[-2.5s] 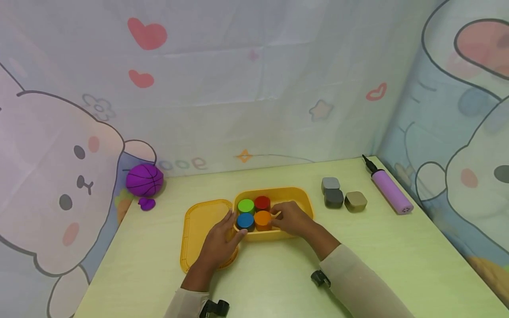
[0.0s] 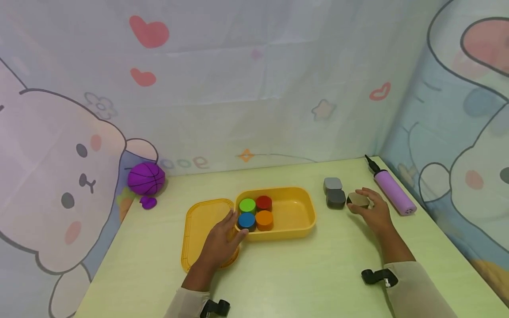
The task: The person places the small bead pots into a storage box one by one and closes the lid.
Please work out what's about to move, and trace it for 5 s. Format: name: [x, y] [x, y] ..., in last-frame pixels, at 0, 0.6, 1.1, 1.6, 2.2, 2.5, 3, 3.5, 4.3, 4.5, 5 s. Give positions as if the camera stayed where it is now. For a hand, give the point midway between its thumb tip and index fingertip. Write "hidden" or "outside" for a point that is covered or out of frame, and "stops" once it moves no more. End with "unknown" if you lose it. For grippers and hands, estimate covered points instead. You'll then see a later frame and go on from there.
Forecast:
beige square bead pot: [358, 201] [357, 201] [356, 201] [358, 199] [351, 191] [339, 191] [309, 195] [291, 194] [283, 203] [284, 204] [281, 208]
right hand: [345, 195] [346, 196] [345, 196] [348, 193] [342, 189] [332, 190] [305, 193] [287, 192] [276, 200] [277, 201] [278, 208]

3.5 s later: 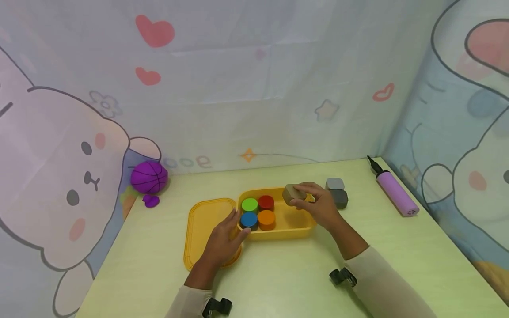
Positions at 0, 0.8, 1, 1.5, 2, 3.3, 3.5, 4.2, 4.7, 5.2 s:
beige square bead pot: [293, 194] [285, 202] [287, 204] [283, 208] stops
right hand: [289, 192] [278, 200] [280, 201] [281, 208] [283, 208] [291, 192] [301, 190] [324, 192] [328, 193] [329, 194]

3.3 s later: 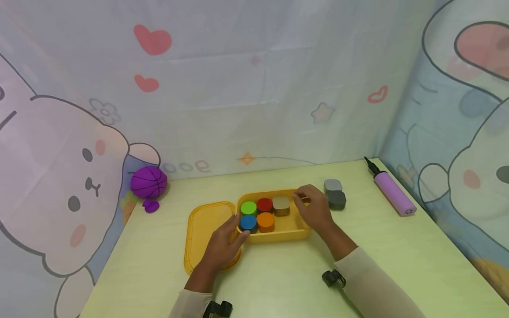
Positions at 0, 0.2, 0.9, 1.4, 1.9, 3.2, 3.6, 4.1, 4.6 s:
dark grey square bead pot: [336, 201] [336, 201] [338, 199] [337, 199] [337, 199] [336, 200] [333, 198] [326, 192] [312, 195]
right hand: [289, 193] [299, 191] [322, 193] [326, 194] [327, 195] [326, 199] [324, 196] [320, 192] [308, 196]

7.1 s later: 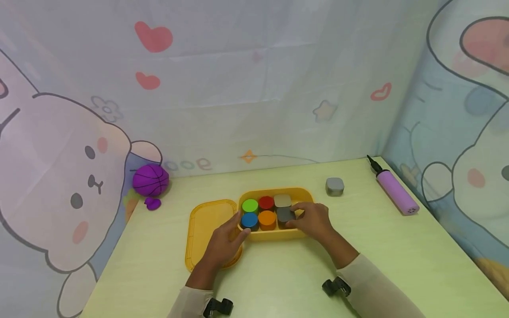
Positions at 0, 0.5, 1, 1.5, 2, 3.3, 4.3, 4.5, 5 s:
light grey square bead pot: [335, 186] [335, 186] [335, 186] [335, 186] [335, 186] [334, 186] [333, 186] [328, 185] [318, 186]
right hand: [285, 213] [284, 213] [291, 199] [316, 187] [326, 188] [327, 182] [327, 183] [325, 183] [316, 184]

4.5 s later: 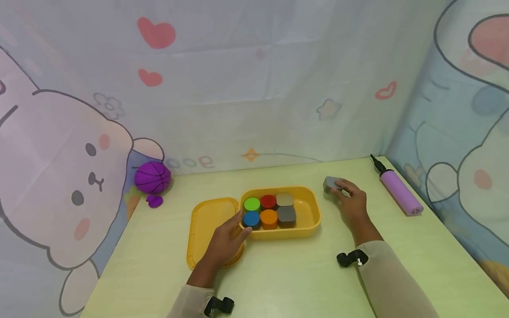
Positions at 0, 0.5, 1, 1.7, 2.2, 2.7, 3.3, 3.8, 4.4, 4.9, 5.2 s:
light grey square bead pot: [332, 185] [321, 186] [312, 188] [306, 197] [305, 203] [304, 206] stops
right hand: [327, 182] [319, 183] [310, 186] [303, 197] [301, 200] [299, 202] [299, 204] [299, 204] [299, 204] [300, 199] [298, 197]

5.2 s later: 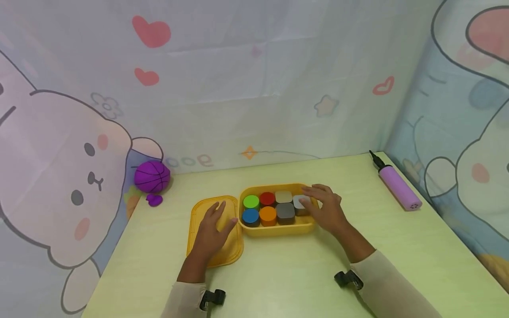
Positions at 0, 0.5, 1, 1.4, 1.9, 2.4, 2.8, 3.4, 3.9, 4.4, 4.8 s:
yellow box lid: [216, 231] [216, 231] [216, 231] [216, 231] [216, 231] [216, 231] [215, 230] [213, 230] [207, 226] [217, 214] [231, 208]
left hand: [230, 207] [213, 202] [202, 207] unknown
right hand: [296, 194] [283, 201] [269, 212] [259, 225] [252, 243] [244, 253] [239, 251] [232, 253] [226, 253] [235, 236] [250, 218]

